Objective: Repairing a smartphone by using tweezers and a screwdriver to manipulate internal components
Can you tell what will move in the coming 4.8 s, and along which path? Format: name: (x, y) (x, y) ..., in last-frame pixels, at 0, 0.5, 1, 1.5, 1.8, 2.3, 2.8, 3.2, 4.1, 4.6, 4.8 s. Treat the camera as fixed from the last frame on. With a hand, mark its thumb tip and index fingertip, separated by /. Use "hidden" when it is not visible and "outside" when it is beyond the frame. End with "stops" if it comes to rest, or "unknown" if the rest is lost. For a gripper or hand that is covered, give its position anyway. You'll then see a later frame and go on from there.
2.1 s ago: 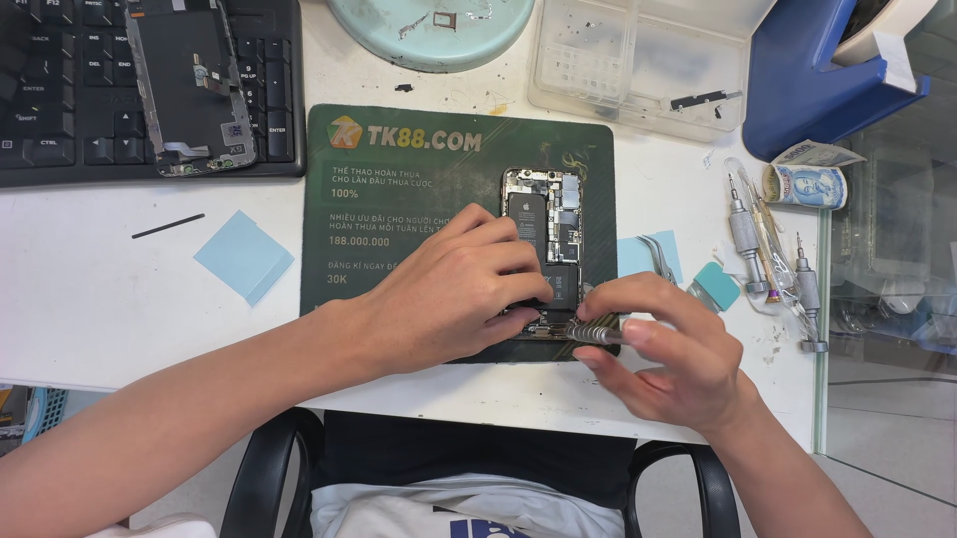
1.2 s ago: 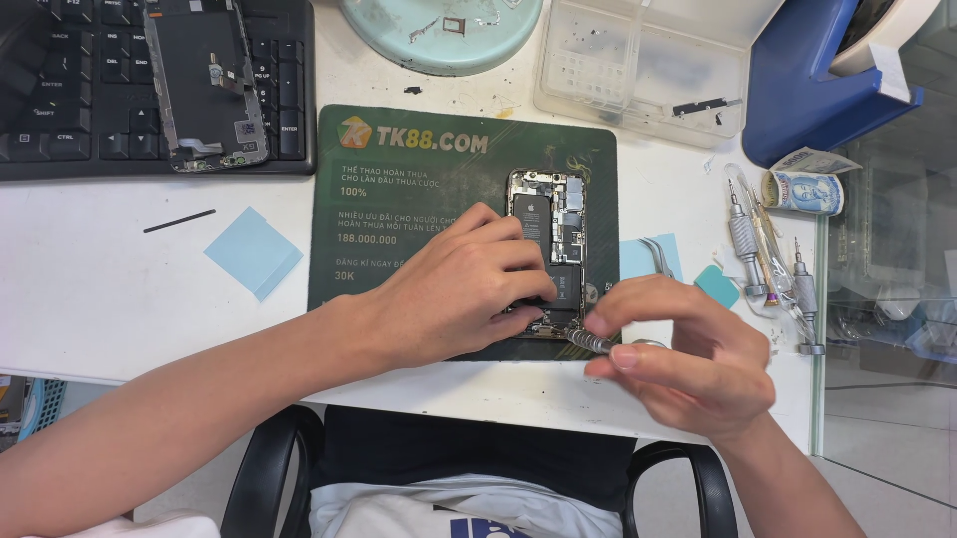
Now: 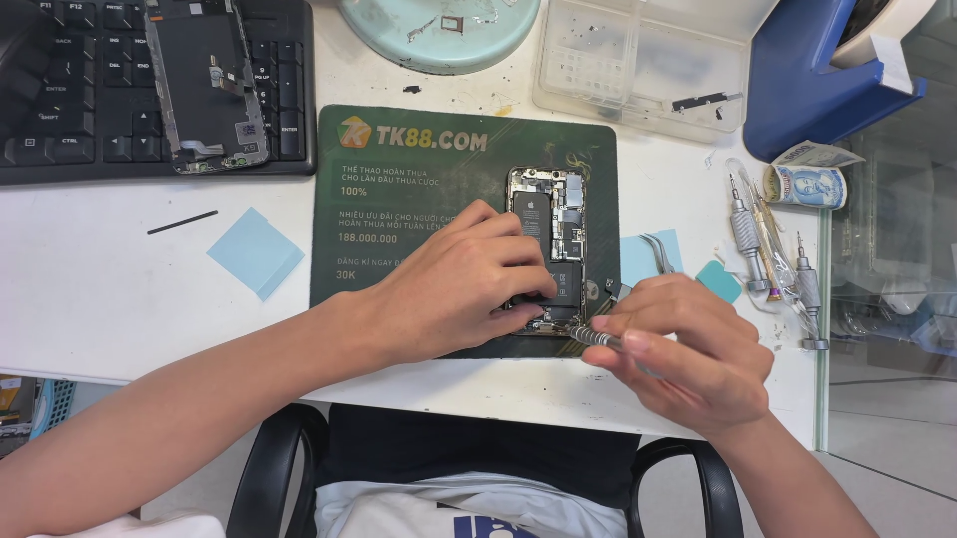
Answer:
silver precision screwdriver: (607, 341) (607, 343) (604, 350) (599, 353) (599, 355) (598, 356) (600, 354) (651, 345) (684, 252) stops
small black phone speaker module: (615, 288) (615, 288) (615, 288) (615, 288) (615, 288) (615, 288) (615, 288) (615, 288) (618, 296) (576, 321) (571, 321)
left hand: (544, 307)/(544, 295) (543, 308)/(545, 295) (542, 307)/(543, 294) (542, 308)/(544, 295) (543, 308)/(542, 295) (541, 309)/(542, 296) (542, 308)/(542, 296) (542, 308)/(542, 296) (539, 314)/(530, 309) (533, 301)/(512, 316) (538, 296)/(516, 311)
right hand: (595, 351)/(628, 334) (590, 355)/(625, 347) (596, 365)/(623, 354) (577, 362)/(614, 359) (596, 368)/(608, 359) (570, 364)/(603, 363) (588, 365)/(610, 359) (643, 344)/(632, 330) (623, 311)/(629, 280) (587, 340)/(587, 311) (581, 340)/(582, 313)

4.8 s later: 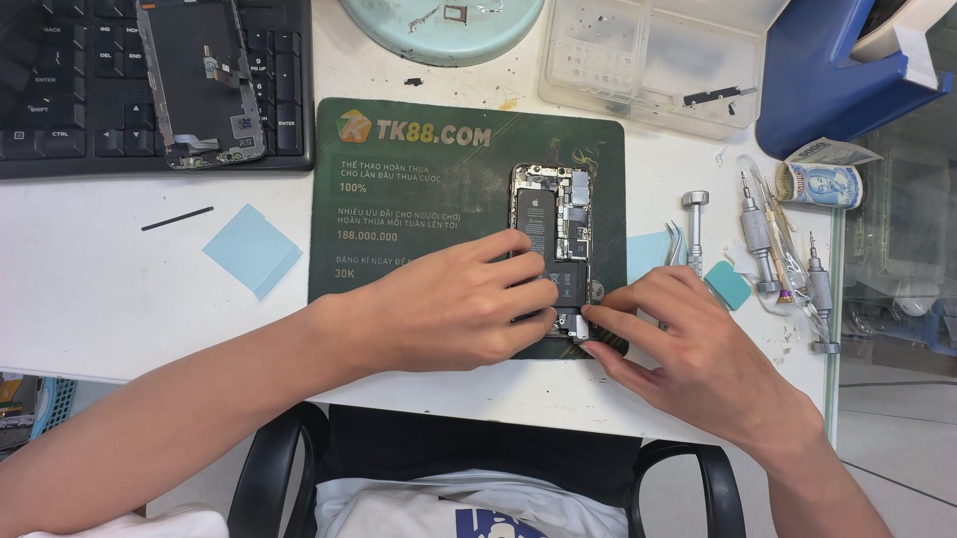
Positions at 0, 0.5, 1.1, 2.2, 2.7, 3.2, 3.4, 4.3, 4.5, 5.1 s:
small black phone speaker module: (577, 324) (570, 324) (571, 321) (566, 323) (567, 321) (575, 324) (572, 323) (599, 314) (597, 324) (602, 332)
left hand: (543, 298)/(520, 313) (542, 292)/(526, 308) (539, 287)/(518, 307) (546, 315)/(512, 312) (548, 336)/(521, 312) (546, 334)/(529, 308) (544, 339)/(533, 309) (583, 348)/(588, 341) (576, 345)/(584, 339) (577, 346)/(580, 356)
right hand: (586, 342)/(587, 315) (579, 342)/(581, 313) (582, 336)/(582, 311) (569, 343)/(577, 310) (585, 330)/(589, 324) (596, 319)/(587, 318) (592, 320)/(583, 316) (621, 318)/(622, 301) (617, 333)/(623, 316) (615, 351)/(620, 324)

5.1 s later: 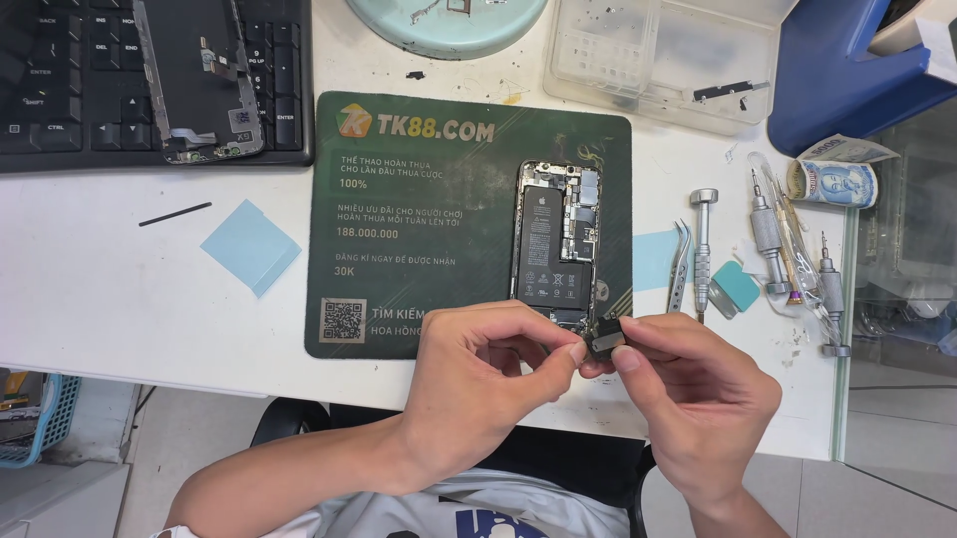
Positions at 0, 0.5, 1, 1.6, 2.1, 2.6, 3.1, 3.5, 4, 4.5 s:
small black phone speaker module: (606, 336) (600, 350) (598, 386) (630, 349) (613, 312) (646, 292) (640, 267) (627, 269) (623, 269) (632, 277)
left hand: (579, 349)/(582, 359) (573, 367)/(573, 372) (569, 404)/(567, 404) (573, 385)/(568, 386) (583, 329)/(594, 316) (619, 301)/(598, 317) (613, 257)/(618, 244) (601, 278)/(614, 266) (607, 282)/(589, 295) (597, 283)/(590, 295)
right hand: (618, 354)/(624, 327) (610, 366)/(620, 344) (616, 396)/(627, 360) (629, 361)/(629, 362) (622, 328)/(609, 321) (647, 312)/(643, 302) (652, 281)/(629, 290) (637, 276)/(619, 300) (630, 285)/(608, 296) (645, 289)/(625, 267)

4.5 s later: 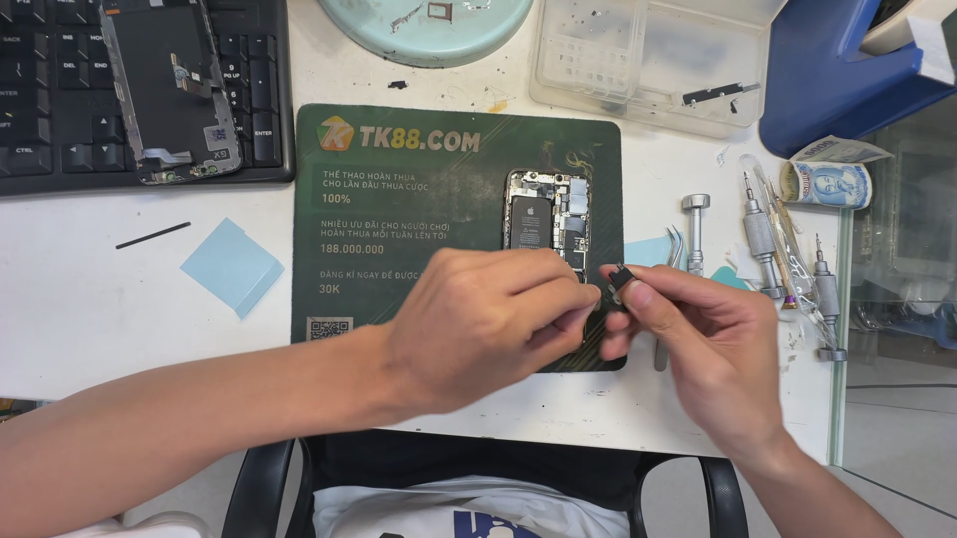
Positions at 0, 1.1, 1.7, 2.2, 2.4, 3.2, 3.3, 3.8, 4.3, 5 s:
small black phone speaker module: (621, 284) (569, 335) (559, 335) (559, 333) (560, 331) (561, 331) hidden hidden hidden hidden
clear plastic sleeve: (788, 247) (788, 247) (788, 247) (788, 247) (788, 247) (788, 247) (788, 247) (788, 247) (786, 238) (851, 250)
left hand: (583, 294)/(577, 307) (545, 314)/(535, 312) (546, 312)/(545, 306) (545, 308)/(540, 304) (542, 307)/(529, 306) (550, 312)/(512, 328) (566, 325)/(519, 332) (569, 343)/(553, 336) (560, 311)/(564, 320) (568, 318)/(584, 316)
right hand: (635, 296)/(614, 273) (580, 353)/(577, 329) (569, 354)/(564, 317) (562, 345)/(563, 339) (572, 344)/(565, 334) (604, 330)/(600, 319) (639, 312)/(632, 305) (725, 283)/(745, 262) (818, 258)/(816, 241) (881, 274)/(893, 246)

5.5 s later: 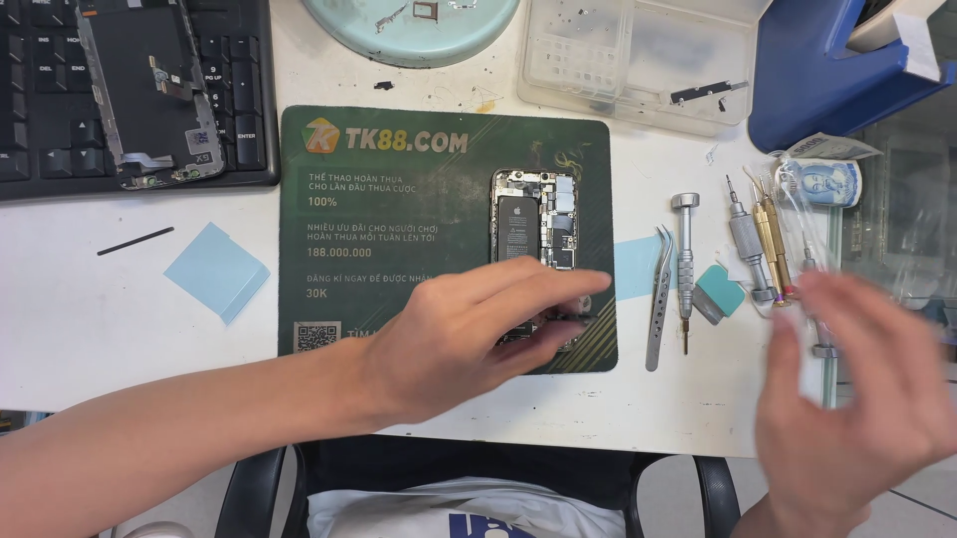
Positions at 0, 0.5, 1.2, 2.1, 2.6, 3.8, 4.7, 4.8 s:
small black phone speaker module: hidden (564, 335) hidden hidden hidden (594, 353) (602, 351) (603, 355)
left hand: (571, 318)/(594, 294) (570, 328)/(594, 270) (571, 354)/(615, 310) (561, 331)/(603, 292) (579, 352)/(621, 312) (577, 347)/(610, 313) (591, 357)/(603, 326) (590, 361)/(601, 324)
right hand: (787, 299)/(799, 288) (597, 335)/(595, 330) (604, 352)/(598, 356) (619, 335)/(625, 334) (603, 334)/(607, 345) (617, 353)/(626, 352) (673, 364)/(679, 375) (676, 347)/(681, 334)

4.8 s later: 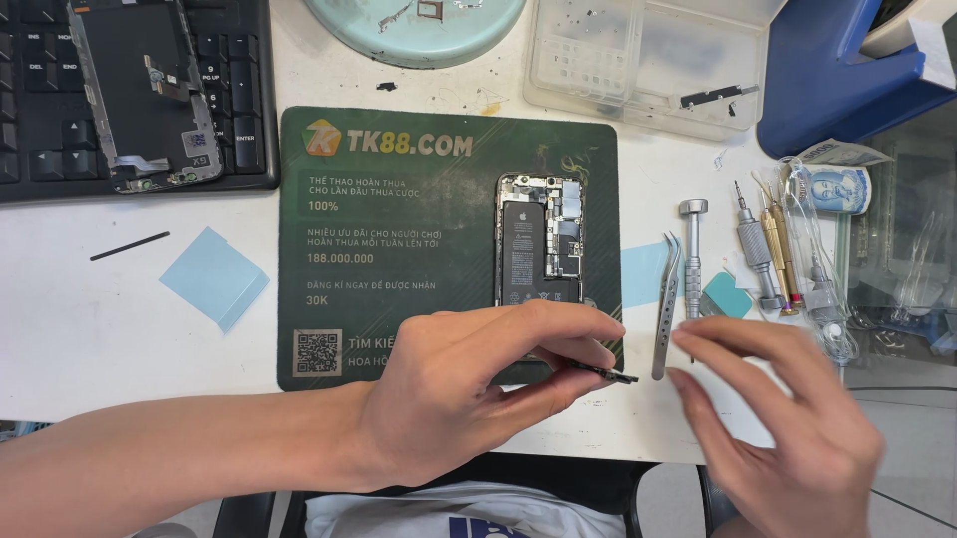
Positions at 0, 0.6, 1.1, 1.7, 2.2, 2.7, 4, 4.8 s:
small black phone speaker module: (610, 374) (599, 368) (586, 348) (592, 343) (597, 338) hidden (600, 345) hidden
left hand: (596, 379)/(608, 341) (588, 366)/(595, 327) (569, 355)/(601, 321) (574, 343)/(588, 309) (587, 347)/(578, 289) (584, 362)/(604, 334) (584, 348)/(584, 323) (559, 381)/(590, 354)
right hand: (681, 360)/(687, 347) (640, 354)/(628, 365) (608, 370)/(608, 355) (604, 359)/(612, 365) (645, 353)/(653, 335) (621, 345)/(620, 343) (613, 344)/(627, 338) (595, 375)/(611, 363)

